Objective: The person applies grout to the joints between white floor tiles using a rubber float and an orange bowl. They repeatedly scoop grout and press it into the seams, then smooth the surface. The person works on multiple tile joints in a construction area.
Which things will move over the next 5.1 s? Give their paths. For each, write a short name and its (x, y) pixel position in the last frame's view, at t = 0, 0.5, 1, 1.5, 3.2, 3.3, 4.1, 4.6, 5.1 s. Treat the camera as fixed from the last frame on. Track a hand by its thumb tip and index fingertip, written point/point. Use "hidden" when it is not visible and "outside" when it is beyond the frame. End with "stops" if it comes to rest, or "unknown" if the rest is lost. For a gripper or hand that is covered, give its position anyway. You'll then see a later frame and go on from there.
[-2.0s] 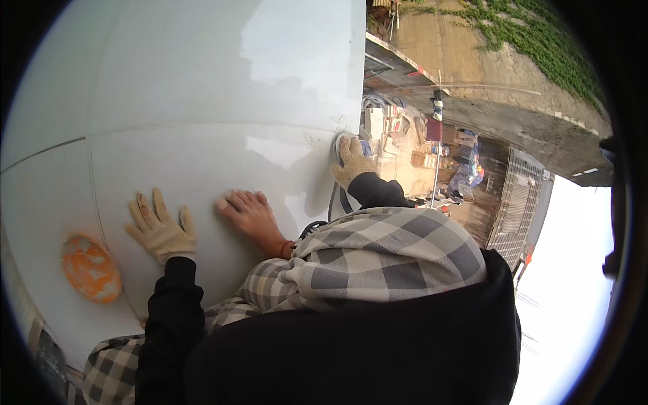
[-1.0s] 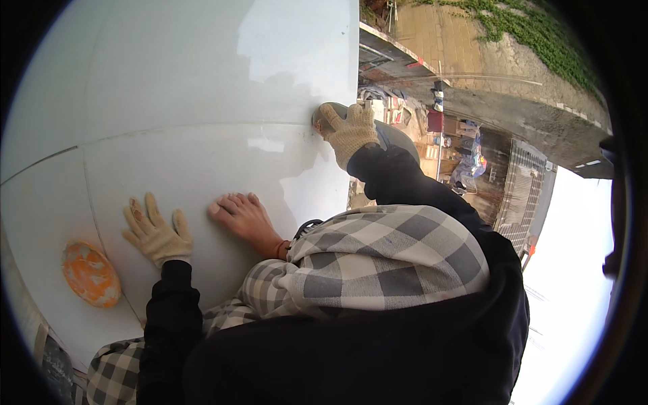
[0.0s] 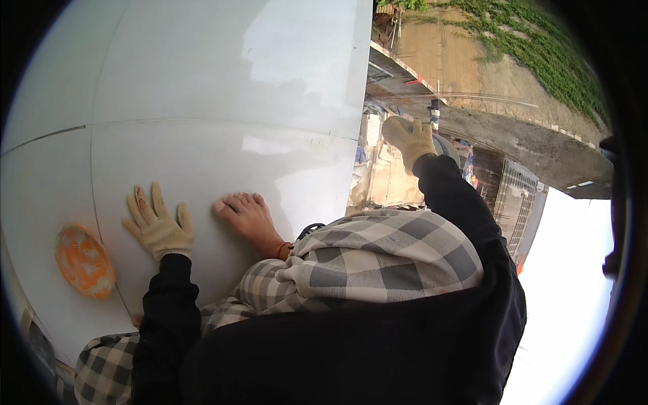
blue rubber flip-flop (grout float): (423, 145) (425, 160) (353, 158) (392, 170) (352, 177) (357, 178) (381, 176) (392, 180) (385, 170)
right hand: (405, 151)/(388, 133) (409, 170)/(389, 154) (332, 171)/(312, 153) (373, 178)/(358, 166) (344, 163)/(355, 139) (348, 166)/(357, 143) (369, 160)/(367, 162) (388, 165)/(378, 153) (368, 160)/(361, 138)

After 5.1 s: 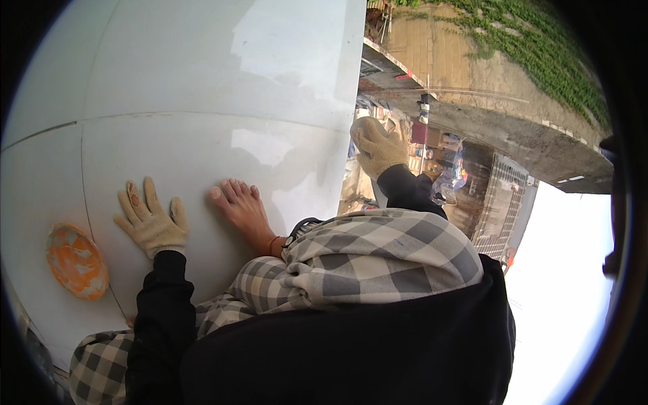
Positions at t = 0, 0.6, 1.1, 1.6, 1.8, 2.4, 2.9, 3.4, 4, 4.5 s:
orange plastic bowl: (78, 262) (78, 262) (78, 262) (78, 262) (75, 264) (68, 208) (94, 189) (86, 172) (117, 163) (102, 155)
blue rubber flip-flop (grout float): (377, 164) (387, 165) (361, 173) (323, 152) (281, 150) (225, 144) (172, 170) (261, 140) (205, 134) (300, 147)
left hand: (170, 200)/(145, 177) (171, 199)/(146, 176) (172, 200)/(147, 176) (136, 273)/(140, 257) (86, 306)/(93, 283) (74, 224)/(79, 205) (83, 203)/(87, 184) (68, 192)/(79, 171) (83, 172)/(98, 160) (63, 162)/(76, 144)
right hand: (360, 155)/(353, 133) (373, 155)/(371, 134) (369, 145)/(347, 145) (296, 169)/(274, 157) (245, 198)/(219, 194) (243, 110)/(179, 118) (182, 184)/(129, 178) (265, 128)/(233, 129) (216, 151)/(166, 143) (300, 120)/(258, 145)

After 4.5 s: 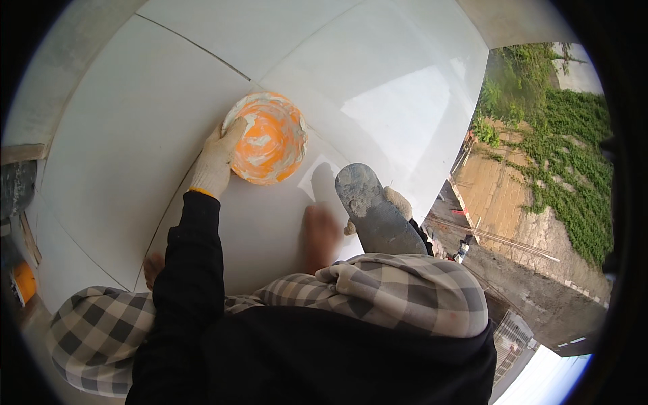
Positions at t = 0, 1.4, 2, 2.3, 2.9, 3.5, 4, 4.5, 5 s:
orange plastic bowl: (265, 139) (306, 142) (264, 118) (230, 120) (215, 118) (214, 119) (215, 119) (212, 117) (236, 116)
blue rubber flip-flop (grout float): (376, 214) (344, 194) (379, 201) (440, 276) (396, 268) (442, 269) (401, 271) (433, 265) (419, 275)
left hand: (241, 118)/(241, 115) (278, 128)/(277, 124) (231, 120)/(223, 110) (201, 137)/(184, 124) (186, 136)/(172, 128) (187, 138)/(172, 125) (188, 137)/(173, 127) (186, 133)/(172, 126) (264, 141)/(268, 136)
right hand: (384, 197)/(351, 201) (321, 177)/(314, 160) (391, 172)/(349, 161) (453, 256)/(443, 239) (392, 262)/(399, 240) (419, 262)/(413, 245) (396, 263)/(406, 243) (416, 262)/(411, 242) (428, 261)/(425, 242)

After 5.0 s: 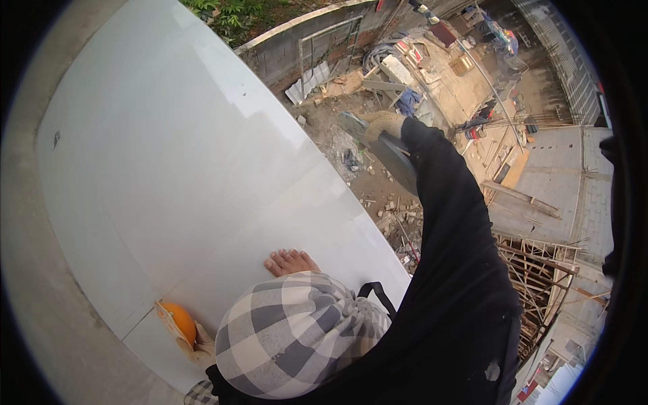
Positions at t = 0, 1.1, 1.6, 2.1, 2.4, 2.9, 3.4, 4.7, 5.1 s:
orange plastic bowl: (176, 326) hidden (192, 331) (147, 329) (177, 344) (190, 328) (196, 315) (198, 280) (195, 281)
blue rubber flip-flop (grout float): (385, 152) (355, 221) (372, 202) (356, 170) (383, 154) (268, 178) (218, 193) (242, 233) (230, 234)
left hand: (192, 311)/(195, 293) (224, 252)/(225, 241) (176, 320)/(177, 295) (156, 355)/(148, 319) (189, 368)/(176, 341) (197, 357)/(192, 339) (194, 344)/(193, 328) (195, 293)/(179, 291) (195, 293)/(178, 291)
right hand: (368, 139)/(348, 125) (365, 179)/(346, 171) (376, 163)/(359, 154) (328, 168)/(318, 152) (350, 160)/(341, 147) (263, 217)/(242, 199) (211, 229)/(206, 208) (243, 255)/(228, 253) (236, 251)/(214, 251)

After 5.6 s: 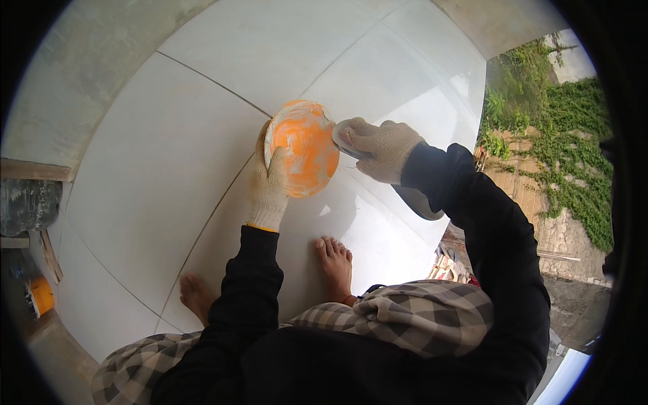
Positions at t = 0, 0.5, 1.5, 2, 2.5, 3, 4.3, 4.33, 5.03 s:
orange plastic bowl: (302, 149) (226, 136) (180, 249) (205, 226) (196, 222) (185, 214) (199, 216) (198, 215) (196, 206)
blue rubber flip-flop (grout float): (391, 169) (398, 186) (330, 165) (344, 131) (367, 148) (364, 169) (340, 171) (345, 176) (357, 189)
left hand: (277, 144)/(268, 126) (205, 144)/(202, 139) (169, 273)/(156, 247) (176, 247)/(184, 231) (164, 241)/(172, 227) (155, 237)/(163, 223) (166, 241)/(179, 230) stops
right hand: (366, 163)/(350, 136) (381, 153)/(359, 175) (309, 161)/(295, 136) (321, 127)/(320, 125) (351, 155)/(347, 147) (338, 176)/(335, 164) (317, 153)/(319, 154) (316, 160)/(318, 161) (323, 179)/(319, 167)

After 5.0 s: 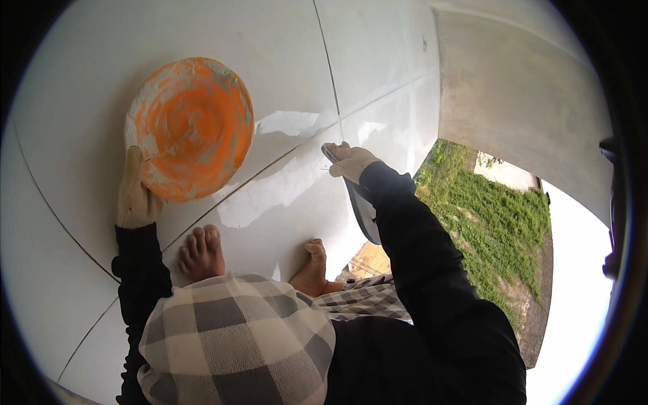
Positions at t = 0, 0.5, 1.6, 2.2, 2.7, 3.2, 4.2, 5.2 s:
orange plastic bowl: (189, 130) (186, 130) (16, 185) (235, 146) (284, 137) (275, 137) (270, 138) (298, 137)
blue rubber flip-flop (grout float): (356, 194) (353, 186) (379, 152) (375, 141) (368, 91) (383, 131) (339, 110) (342, 118)
right hand: (336, 174)/(327, 159) (335, 165)/(332, 159) (372, 124)/(374, 113) (364, 133)/(344, 102) (347, 101)/(323, 87) (366, 135)/(336, 95) (322, 135)/(292, 123) (317, 143)/(290, 126)

